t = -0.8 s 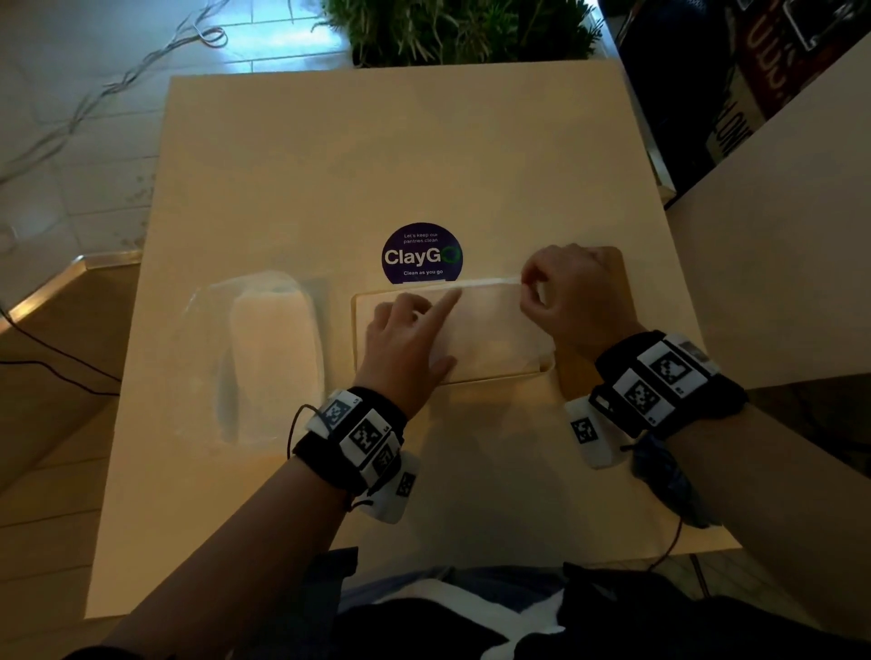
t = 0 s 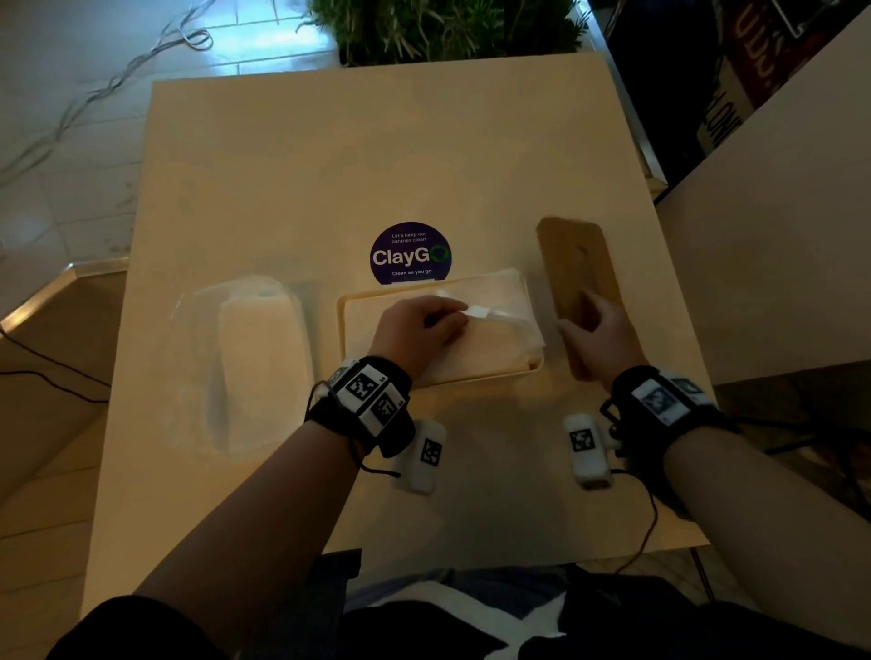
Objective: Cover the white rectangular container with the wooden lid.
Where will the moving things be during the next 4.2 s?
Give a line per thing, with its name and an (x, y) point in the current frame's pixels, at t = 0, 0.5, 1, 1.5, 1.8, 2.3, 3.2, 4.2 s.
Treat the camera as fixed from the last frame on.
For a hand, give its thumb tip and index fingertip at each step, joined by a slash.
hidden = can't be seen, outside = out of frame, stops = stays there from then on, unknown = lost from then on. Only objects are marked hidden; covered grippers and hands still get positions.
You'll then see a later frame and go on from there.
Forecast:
wooden lid with slot: (580, 293) (458, 310) (432, 336) (435, 336) stops
white tissue paper: (456, 327) (429, 339) stops
left hand: (462, 315)/(468, 306) (330, 339)/(348, 320) (338, 363)/(332, 339) (334, 321)/(332, 303) (336, 300)/(340, 296) (336, 288)/(338, 290) (387, 371)/(377, 314) (420, 403)/(420, 357)
right hand: (558, 321)/(585, 286) (490, 372)/(470, 319) (468, 391)/(443, 339) (521, 275)/(517, 279) (517, 273)/(519, 279) (518, 273)/(516, 277) (485, 320)/(479, 292) (456, 338)/(428, 335)

